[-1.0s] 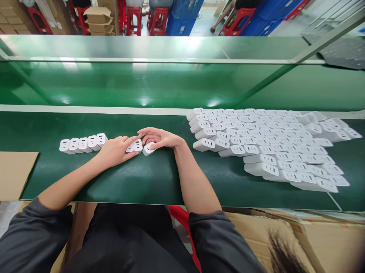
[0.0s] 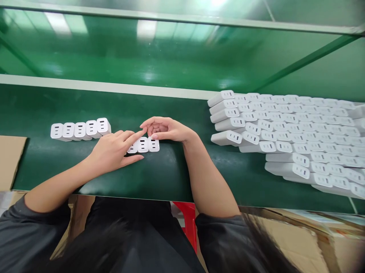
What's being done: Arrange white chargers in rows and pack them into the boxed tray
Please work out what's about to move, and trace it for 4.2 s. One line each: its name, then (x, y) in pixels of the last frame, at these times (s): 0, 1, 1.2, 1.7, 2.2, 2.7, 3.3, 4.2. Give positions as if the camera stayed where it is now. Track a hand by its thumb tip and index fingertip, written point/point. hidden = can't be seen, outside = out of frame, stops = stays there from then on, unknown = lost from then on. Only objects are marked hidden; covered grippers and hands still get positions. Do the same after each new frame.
white charger: hidden (107, 150) (107, 151) (107, 150) (109, 150) (110, 149) (104, 160) (92, 181)
row of white chargers: (135, 146) (135, 146) (135, 146) (135, 146) (135, 146) (135, 146) (137, 146) (96, 151)
left hand: (141, 155)/(143, 132) (112, 138)/(104, 144) (112, 140)/(97, 147) (108, 142)/(92, 157) (113, 144)/(97, 161) (111, 131)/(100, 151) (143, 159)/(138, 135) (69, 129)/(101, 145)
right hand: (152, 138)/(142, 128) (149, 134)/(140, 127) (149, 135)/(140, 127) (149, 136)/(140, 128) (149, 143)/(140, 138) (148, 144)/(137, 136) (148, 143)/(136, 131) (143, 129)/(135, 119)

